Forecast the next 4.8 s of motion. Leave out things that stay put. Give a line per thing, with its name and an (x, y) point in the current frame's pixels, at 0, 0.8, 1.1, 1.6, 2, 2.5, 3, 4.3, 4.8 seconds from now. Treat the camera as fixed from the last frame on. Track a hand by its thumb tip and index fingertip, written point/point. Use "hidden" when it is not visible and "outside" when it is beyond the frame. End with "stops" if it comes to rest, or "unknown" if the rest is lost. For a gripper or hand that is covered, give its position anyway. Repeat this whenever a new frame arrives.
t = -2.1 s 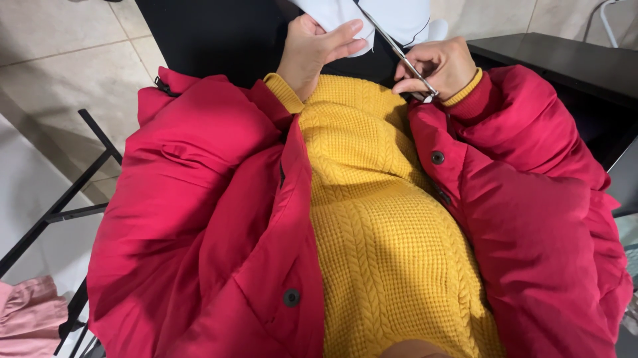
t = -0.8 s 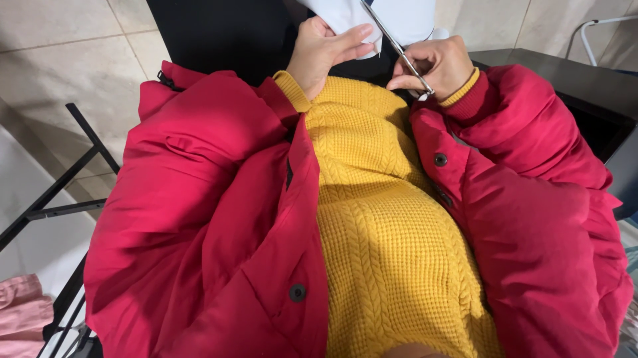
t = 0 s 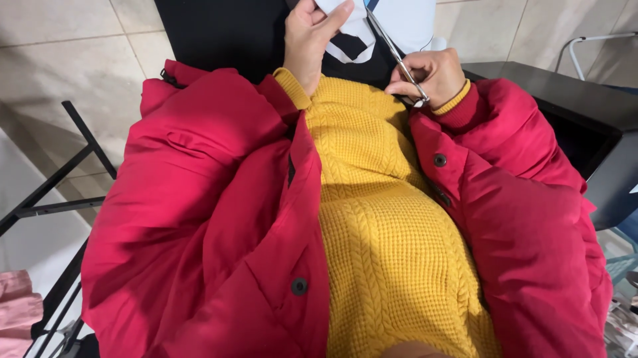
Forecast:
metal scissors: (397, 58) (396, 52) (398, 48) (400, 45) (400, 45) (398, 44) (398, 42) (408, 39) (406, 36)
white garment with blue stripe: (379, 22) (374, 15) (376, 16) (377, 16) (377, 17) (375, 18) (372, 15) (366, 18) (365, 16)
left hand: (346, 5)/outside (345, 4)/outside (347, 11)/outside (352, 13)/(356, 5) (352, 15)/(356, 5) (351, 15)/(356, 7) (350, 16)/(357, 6) (356, 22)/(361, 14) (357, 23)/(361, 15)
right hand: (387, 89)/(397, 84) (388, 85)/(395, 81) (391, 80)/(395, 76) (389, 76)/(396, 70) (390, 78)/(397, 72) (390, 80)/(398, 73) (388, 72)/(393, 62) (405, 76)/(413, 59) (399, 69)/(403, 53)

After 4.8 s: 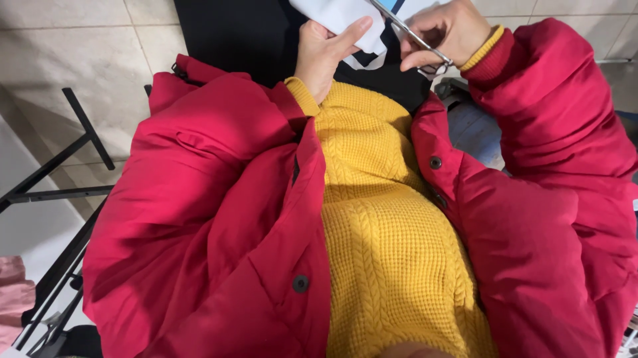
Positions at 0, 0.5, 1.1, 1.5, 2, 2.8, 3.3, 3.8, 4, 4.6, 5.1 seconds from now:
metal scissors: (413, 36) (411, 34) (409, 34) (456, 40) (434, 55) (555, 66) (533, 36) (515, 13) (500, 13) (421, 70) (428, 64)
white garment with blue stripe: (371, 16) (370, 15) (372, 11) outside outside (414, 29) (404, 6) outside outside (386, 3) (388, 7)
left hand: (363, 23)/(367, 15) (364, 23)/(368, 17) (365, 22)/(368, 17) outside outside (357, 53)/(364, 49) outside (373, 47)/(375, 43) (381, 33)/(385, 30) (393, 29)/(389, 21) (389, 30)/(382, 34)
right hand: (406, 69)/(410, 53) (403, 65)/(407, 50) (395, 67)/(403, 52) (418, 59)/(436, 36) (418, 67)/(436, 48) (521, 76)/(539, 66) unknown

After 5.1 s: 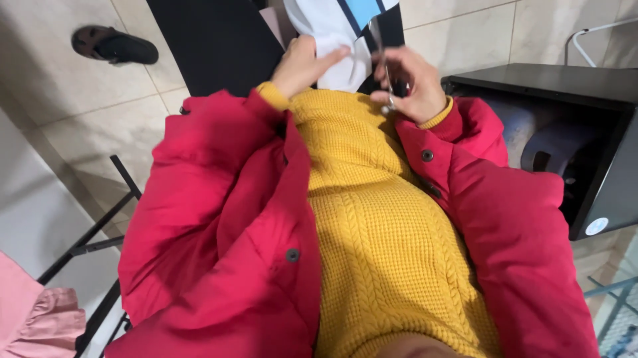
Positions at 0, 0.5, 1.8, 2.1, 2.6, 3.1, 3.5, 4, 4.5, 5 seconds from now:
metal scissors: (384, 68) (373, 19) (389, 34) (377, 38) (378, 50) (379, 48) (370, 61) (380, 70) stops
white garment with blue stripe: (342, 25) outside (349, 23) (344, 22) (344, 25) (340, 29) (337, 33) stops
left hand: (344, 45)/(341, 49) (397, 98)/(407, 75) (329, 47)/(311, 42) (336, 58)/(341, 57) (341, 42)/(356, 44) (344, 30)/(354, 29) (347, 35)/(347, 31) (348, 41)/(347, 31) stops
right hand: (371, 103)/(372, 67) (369, 64)/(391, 4) (375, 48)/(394, 20) (371, 40)/(382, 22) (367, 54)/(381, 33) (365, 65)/(377, 37) (367, 81)/(372, 54) (378, 98)/(378, 87) (373, 99)/(378, 91) (371, 99)/(378, 93)

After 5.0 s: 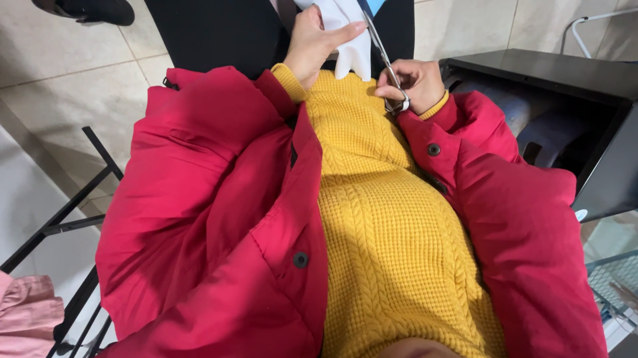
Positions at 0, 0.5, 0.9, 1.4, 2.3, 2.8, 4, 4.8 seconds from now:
metal scissors: (385, 59) (385, 55) (385, 55) (385, 46) (385, 47) (381, 36) (381, 38) (434, 30)
white garment with blue stripe: (347, 18) (348, 17) (349, 16) (349, 14) (349, 14) (349, 11) (349, 12) (360, 18)
left hand: (359, 25)/(358, 16) (361, 26)/(359, 17) (361, 26)/(359, 18) (364, 28)/(362, 17) (364, 26)/(363, 16) (364, 29)/(364, 16) (362, 31)/(361, 18) (331, 27)/outside
right hand: (377, 91)/(384, 85) (377, 90)/(385, 85) (378, 90)/(388, 88) (376, 74)/(380, 71) (372, 75)/(384, 74) (370, 60)/(374, 57) (367, 64)/(380, 60) unknown

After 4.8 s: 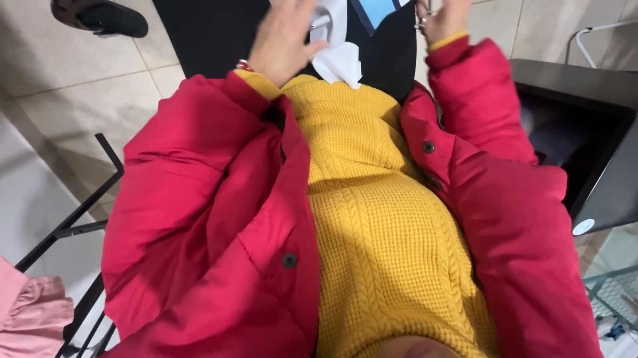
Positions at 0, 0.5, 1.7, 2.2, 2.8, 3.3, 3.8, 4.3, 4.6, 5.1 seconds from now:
metal scissors: (434, 31) (464, 25) (427, 58) (434, 101) (419, 113) (413, 98) (413, 99) (415, 97) (415, 95) (410, 85)
white garment with blue stripe: (357, 24) (364, 26) (375, 32) (380, 45) (382, 40) (375, 42) (378, 47) (378, 46) (376, 45) (370, 42)
left hand: (327, 34)/(318, 2) (355, 43)/(356, 38) (378, 72)/(379, 63) (380, 87)/(385, 79) (379, 90)/(393, 83) (380, 93)/(395, 78) (372, 91)/(393, 81) (373, 91)/(391, 81) (372, 91)/(388, 82) (371, 92)/(387, 85)

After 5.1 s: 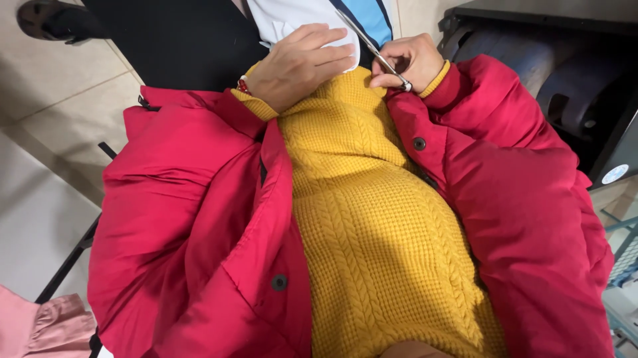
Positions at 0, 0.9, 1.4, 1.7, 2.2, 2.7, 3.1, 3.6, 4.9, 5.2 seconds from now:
metal scissors: (378, 55) (376, 47) (369, 38) (369, 35) (365, 26) (364, 22) (365, 19) (358, 13) (403, 24) (398, 22)
white garment with blue stripe: (321, 15) (321, 12) (314, 13) (314, 12) (313, 12) (308, 14) (308, 13) (304, 13) outside outside
left hand: (332, 71)/(348, 60) (332, 69)/(347, 58) (333, 69)/(346, 59) (333, 69)/(345, 59) (335, 72)/(347, 59) (334, 73)/(347, 60) (335, 71)/(344, 60) (334, 72)/(339, 67) (258, 22)/outside (294, 21)/outside
right hand: (372, 87)/(379, 76) (371, 78)/(377, 69) (362, 68)/(372, 62) (361, 67)/(373, 60) (359, 58)/(372, 51) (353, 49)/(369, 43) (352, 48)/(366, 40) (339, 36)/(362, 31) (373, 43)/(391, 5) (382, 27)/(399, 13)

